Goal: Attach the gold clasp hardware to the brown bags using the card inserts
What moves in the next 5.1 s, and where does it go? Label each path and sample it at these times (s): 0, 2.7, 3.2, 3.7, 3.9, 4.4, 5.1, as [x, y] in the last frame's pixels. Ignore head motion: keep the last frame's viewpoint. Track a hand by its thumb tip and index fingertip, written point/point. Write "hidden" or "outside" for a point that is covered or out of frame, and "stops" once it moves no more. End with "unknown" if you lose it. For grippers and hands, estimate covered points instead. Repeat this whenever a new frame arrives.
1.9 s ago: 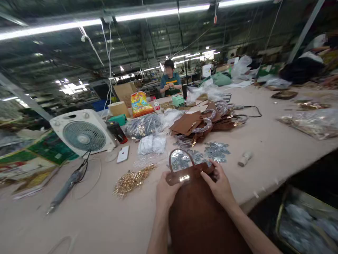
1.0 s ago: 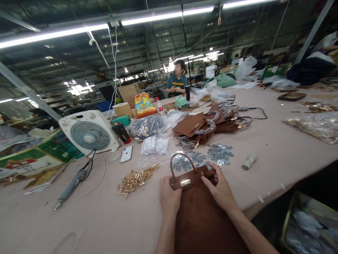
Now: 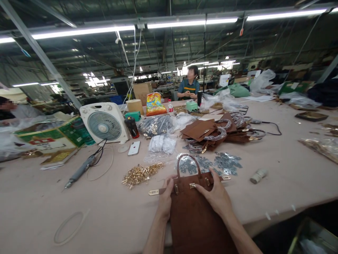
brown bag panel with handle and beige card backing: [196, 215] hidden [201, 224] [195, 215] [193, 214] [191, 215] [196, 213]

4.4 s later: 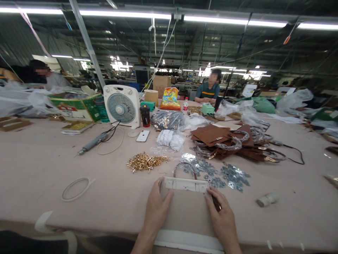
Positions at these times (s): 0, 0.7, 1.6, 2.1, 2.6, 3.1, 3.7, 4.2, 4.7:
left hand: [170, 192]/[163, 179] [186, 197]/[185, 182] [187, 192]/[185, 187] [187, 191]/[184, 185] [188, 191]/[186, 188] [188, 191]/[187, 190] [188, 190]/[187, 192] [187, 192]/[186, 178] [190, 193]/[187, 177]
right hand: [208, 197]/[207, 192] [208, 198]/[207, 191] [208, 198]/[208, 192] [208, 198]/[207, 192] [197, 194]/[194, 183] [193, 189]/[189, 185] [194, 189]/[189, 186] [212, 186]/[210, 182] [247, 179]/[239, 176]

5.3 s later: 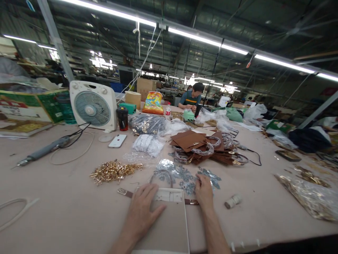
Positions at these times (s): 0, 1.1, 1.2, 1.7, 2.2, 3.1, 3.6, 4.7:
left hand: [161, 204]/[159, 187] [160, 205]/[158, 188] [160, 206]/[158, 187] [174, 211]/[178, 198] [180, 205]/[179, 198] [180, 202]/[179, 198] [182, 206]/[179, 195] [179, 204]/[179, 195]
right hand: [198, 180]/[195, 175] [202, 179]/[200, 174] [200, 183]/[198, 178] [181, 196]/[180, 193] [182, 196]/[180, 194] [183, 196]/[181, 194] [182, 197]/[179, 198] [180, 198]/[178, 196]

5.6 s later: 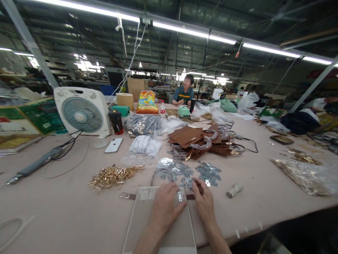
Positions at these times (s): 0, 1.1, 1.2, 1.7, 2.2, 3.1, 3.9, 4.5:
left hand: [182, 202]/[182, 191] [182, 201]/[182, 191] [182, 200]/[182, 190] [182, 200]/[182, 190] [182, 201]/[182, 191] [175, 205]/[176, 186] [166, 198]/[164, 189] [165, 198]/[164, 189]
right hand: [194, 183]/[193, 179] [208, 173]/[207, 168] [217, 175]/[215, 170] [211, 175]/[212, 170] [201, 176]/[200, 172] [192, 180]/[190, 175] [198, 178]/[195, 172] [221, 184]/[219, 175]

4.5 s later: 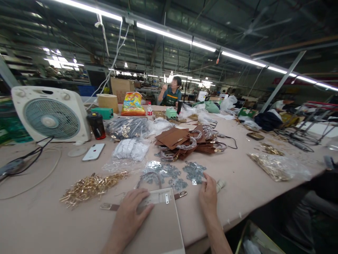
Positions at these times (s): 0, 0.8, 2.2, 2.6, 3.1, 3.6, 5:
wide silver backing plate: hidden hidden [199, 182] [188, 184] [173, 188] [146, 201] [144, 205]
left hand: [151, 204]/[149, 195] [150, 205]/[149, 195] [151, 207]/[149, 196] [151, 209]/[149, 196] [154, 210]/[149, 196] [153, 207]/[148, 198] [149, 209]/[148, 199]
right hand: [205, 182]/[204, 173] [200, 184]/[200, 176] [200, 184]/[199, 183] [198, 185]/[199, 185] [173, 190]/[174, 186] [147, 199]/[148, 204] [146, 203]/[146, 205]

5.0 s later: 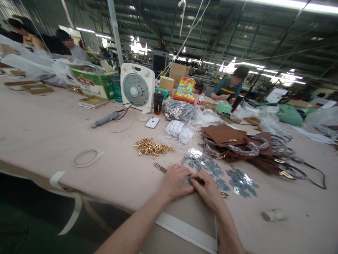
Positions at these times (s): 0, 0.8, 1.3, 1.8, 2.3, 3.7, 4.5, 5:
small silver backing plate: hidden hidden hidden hidden hidden [249, 178] [218, 185] [195, 188]
left hand: [194, 187]/[194, 178] [195, 184]/[195, 175] [195, 184]/[195, 174] [195, 184]/[195, 173] [195, 184]/[194, 173] [194, 185]/[195, 174] [197, 190]/[195, 176] [182, 185]/[183, 168]
right hand: [192, 179]/[191, 181] [202, 179]/[200, 175] [255, 186]/[253, 180] [248, 181]/[247, 178] [245, 179]/[245, 178] [249, 181]/[247, 181] [220, 189]/[216, 184] [197, 191]/[195, 188]

